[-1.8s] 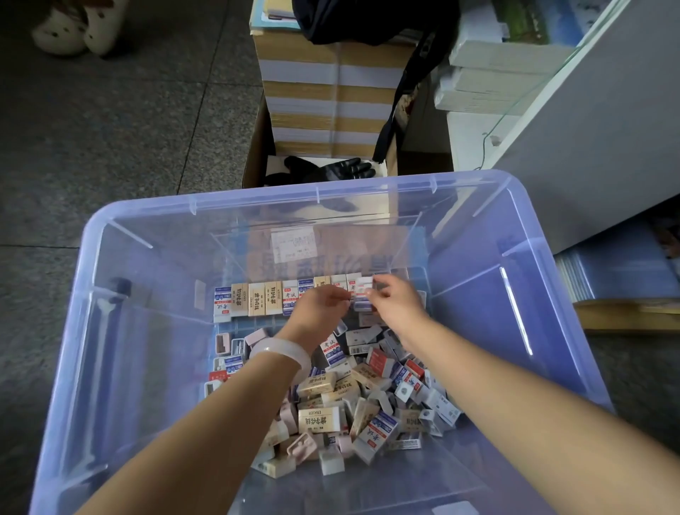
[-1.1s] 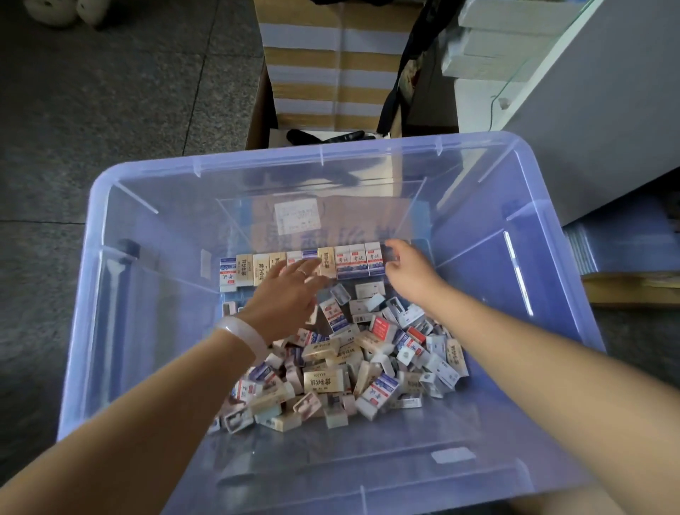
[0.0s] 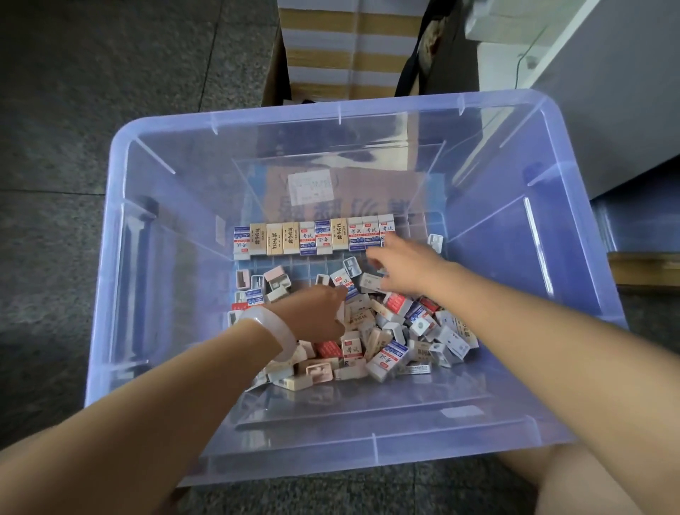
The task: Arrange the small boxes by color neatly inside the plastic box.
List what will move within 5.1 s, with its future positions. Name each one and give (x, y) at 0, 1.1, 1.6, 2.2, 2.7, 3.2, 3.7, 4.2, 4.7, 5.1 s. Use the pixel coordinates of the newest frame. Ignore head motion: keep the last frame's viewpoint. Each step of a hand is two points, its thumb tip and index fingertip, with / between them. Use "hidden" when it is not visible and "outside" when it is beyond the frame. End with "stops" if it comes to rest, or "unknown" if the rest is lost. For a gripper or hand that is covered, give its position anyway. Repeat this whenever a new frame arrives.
small white eraser box: hidden (376, 255) (406, 235) (401, 228) stops
beige eraser box: hidden (345, 273) (337, 244) (341, 247) (339, 248) (337, 252) (342, 248) (355, 233) (373, 232) (386, 238)
small white eraser box: hidden (369, 239) (351, 250) (357, 256) (355, 260) (353, 262) (359, 258) (370, 240) (392, 243) (385, 244)
left hand: (340, 323)/(338, 305) (365, 248)/(363, 260) (356, 250)/(344, 253) (361, 258)/(357, 266) (360, 261)/(353, 270) (357, 262)/(352, 273) (362, 258)/(356, 266) (377, 244)/(369, 246) (389, 232)/(394, 245) (375, 219)/(391, 237)
right hand: (381, 279)/(370, 260) (369, 243)/(364, 236) (410, 238)/(412, 231) (424, 227)/(427, 217) (433, 231)/(421, 221) (425, 235)/(424, 220) (436, 259)/(428, 254) (410, 262)/(393, 265) (392, 249)/(390, 243) (365, 264)/(369, 249)

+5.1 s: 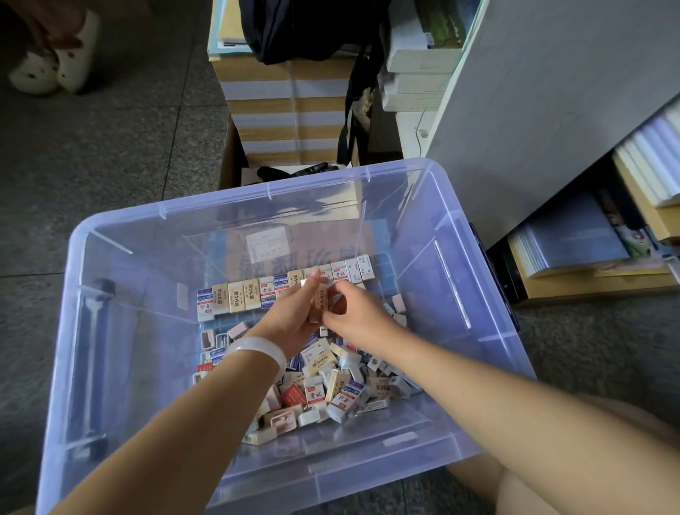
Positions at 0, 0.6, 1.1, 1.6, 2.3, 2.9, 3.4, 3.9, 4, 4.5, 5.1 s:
beige eraser box: (317, 289) (336, 285) (322, 281) (320, 275) (368, 274) (384, 275) (379, 265) stops
beige eraser box: (320, 301) (299, 300) hidden hidden (352, 335) (360, 314) (360, 317) (359, 304) (354, 292) (266, 301) (243, 317)
small white eraser box: (332, 290) (321, 294) (328, 298) (337, 303) hidden hidden hidden hidden hidden (291, 302) (257, 321)
left hand: (319, 269)/(337, 283) (309, 283)/(320, 286) (324, 274)/(337, 284) (319, 272)/(340, 283) (365, 269)/(355, 267) (379, 272)/(375, 271) (374, 295)/(375, 271) (329, 278)/(327, 274) (322, 277)/(344, 297) (293, 301)/(304, 287) (262, 322)/(265, 313)
right hand: (314, 311)/(317, 297) (335, 296)/(329, 290) (307, 306)/(314, 268) (316, 315)/(317, 317) (350, 339)/(363, 332) (345, 318)/(379, 325) (344, 316)/(359, 320) (346, 308)/(363, 320) (341, 297)/(367, 310) (313, 270)/(298, 251) (325, 382)/(321, 359)

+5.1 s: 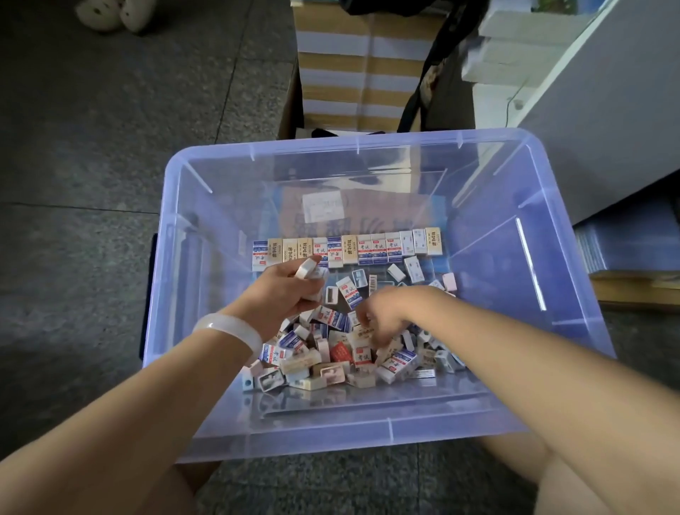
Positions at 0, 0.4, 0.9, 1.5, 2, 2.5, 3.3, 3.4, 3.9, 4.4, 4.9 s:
beige eraser box: (306, 270) (298, 266) (294, 237) (277, 261) (262, 293) (272, 296) (274, 290) (275, 290) (273, 288) (249, 244) (266, 242)
small white eraser box: (319, 276) (313, 271) (322, 243) (302, 272) (286, 304) (297, 305) (301, 300) (302, 301) (300, 298) (279, 249) (287, 249)
small white eraser box: hidden hidden (355, 258) (360, 251) (259, 257) (254, 252) stops
beige eraser box: hidden hidden (386, 273) (385, 265) (276, 249) (275, 258) (269, 258) (269, 258) (269, 248) hidden hidden
beige eraser box: hidden hidden (359, 231) hidden hidden hidden hidden hidden hidden (251, 232) (331, 239)
left hand: (325, 278)/(326, 270) (320, 274)/(319, 276) (324, 238)/(342, 249) (305, 271)/(307, 277) (295, 297)/(298, 307) (301, 301)/(310, 305) (311, 294)/(316, 301) (307, 295)/(318, 295) (304, 289)/(318, 300) (287, 250)/(306, 250) (295, 246)/(299, 248)
right hand: (373, 345)/(367, 323) (371, 350)/(357, 327) (365, 255)/(352, 254) (359, 242)/(362, 244) (256, 245)/(259, 239) (265, 260)/(264, 256) (293, 261)/(282, 240) (298, 265)/(286, 247) (272, 268)/(262, 238) (307, 228)/(285, 238) (338, 244)/(339, 235)

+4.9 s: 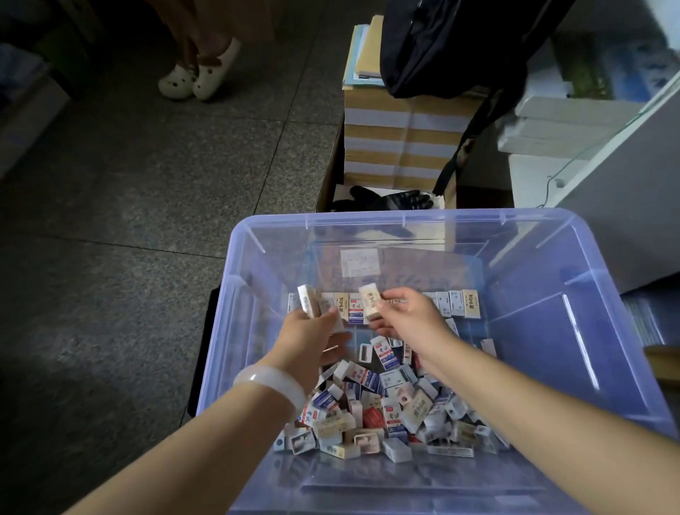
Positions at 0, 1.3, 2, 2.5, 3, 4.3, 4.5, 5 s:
beige eraser box: (309, 302) (335, 305) stops
beige eraser box: (371, 302) hidden (365, 305) (355, 304) stops
left hand: (337, 308)/(340, 310) (312, 307)/(319, 317) (347, 335)/(335, 322) (317, 336)/(321, 333) (317, 383)/(319, 361) (317, 428)/(319, 407) (319, 434)/(332, 397) (319, 404)/(320, 402)
right hand: (378, 307)/(378, 297) (347, 315)/(342, 298) (370, 298)/(371, 293) (369, 304)/(366, 288) (388, 369)/(378, 352) (385, 436)/(364, 397) (382, 448)/(361, 404) (383, 448)/(358, 411)

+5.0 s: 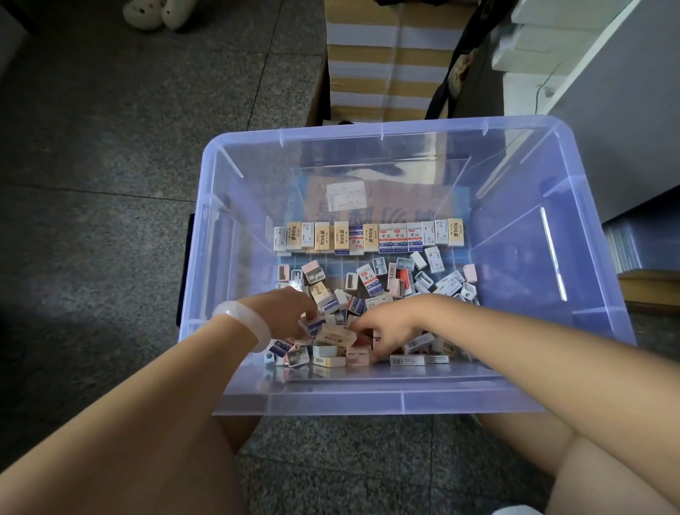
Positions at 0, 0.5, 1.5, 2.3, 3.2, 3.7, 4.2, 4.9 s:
beige eraser box: (336, 337) (334, 337) (388, 245) (360, 227) (355, 233) (357, 230) stops
white, red and blue eraser box: hidden hidden (401, 266) (360, 245) hidden hidden hidden (376, 255)
white, red and blue eraser box: hidden hidden hidden hidden (323, 243) (322, 229) (319, 228) (322, 242)
beige eraser box: hidden hidden hidden (316, 272) (322, 267) (304, 230) (301, 229) (303, 239)
left hand: (306, 323)/(308, 323) (326, 350)/(323, 331) (360, 344)/(349, 324) (312, 230)/(319, 250) (311, 232)/(325, 245) (307, 227)/(334, 235) (306, 226)/(329, 232) (308, 234)/(326, 246)
right hand: (365, 358)/(344, 331) (348, 354)/(340, 335) (393, 247)/(391, 240) (364, 228)/(366, 226) (376, 249)/(367, 233) (362, 251)/(361, 222) (357, 261)/(358, 225) (377, 236)/(377, 229)

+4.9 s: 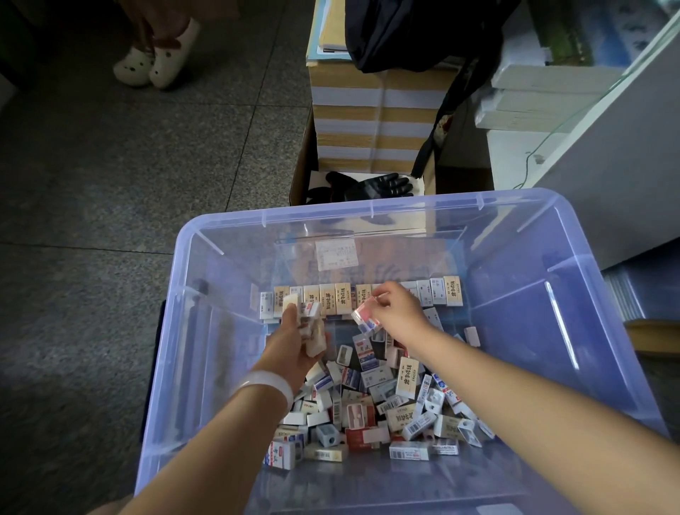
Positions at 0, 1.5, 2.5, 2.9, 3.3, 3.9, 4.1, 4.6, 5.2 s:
red and white eraser box: (365, 312) (360, 294) stops
white, red and blue eraser box: (370, 325) (388, 294) stops
white, red and blue eraser box: (311, 310) (337, 317) (368, 302) (407, 305) (393, 300) (395, 293) (395, 298) (391, 287) (391, 287)
white, red and blue eraser box: hidden hidden (360, 316) (415, 288) (403, 291) (410, 290) (424, 293) (405, 293) hidden
beige eraser box: (291, 308) (320, 307) (352, 296) (349, 297) (391, 320) (398, 339) (389, 333) (381, 310) (371, 304)
left hand: (296, 302)/(316, 313) (326, 306)/(337, 314) (355, 298)/(360, 312) (351, 292)/(352, 304) (394, 320)/(384, 328) (395, 332)/(390, 330) (391, 324)/(381, 325) (381, 310)/(385, 319) (375, 304)/(380, 314)
right hand: (370, 300)/(370, 291) (386, 303)/(395, 295) (368, 300)/(363, 297) (423, 293)/(415, 295) (413, 292)/(409, 283) (425, 287)/(417, 281) (433, 295)/(429, 285) (414, 300)/(403, 284) (383, 298)/(378, 289)

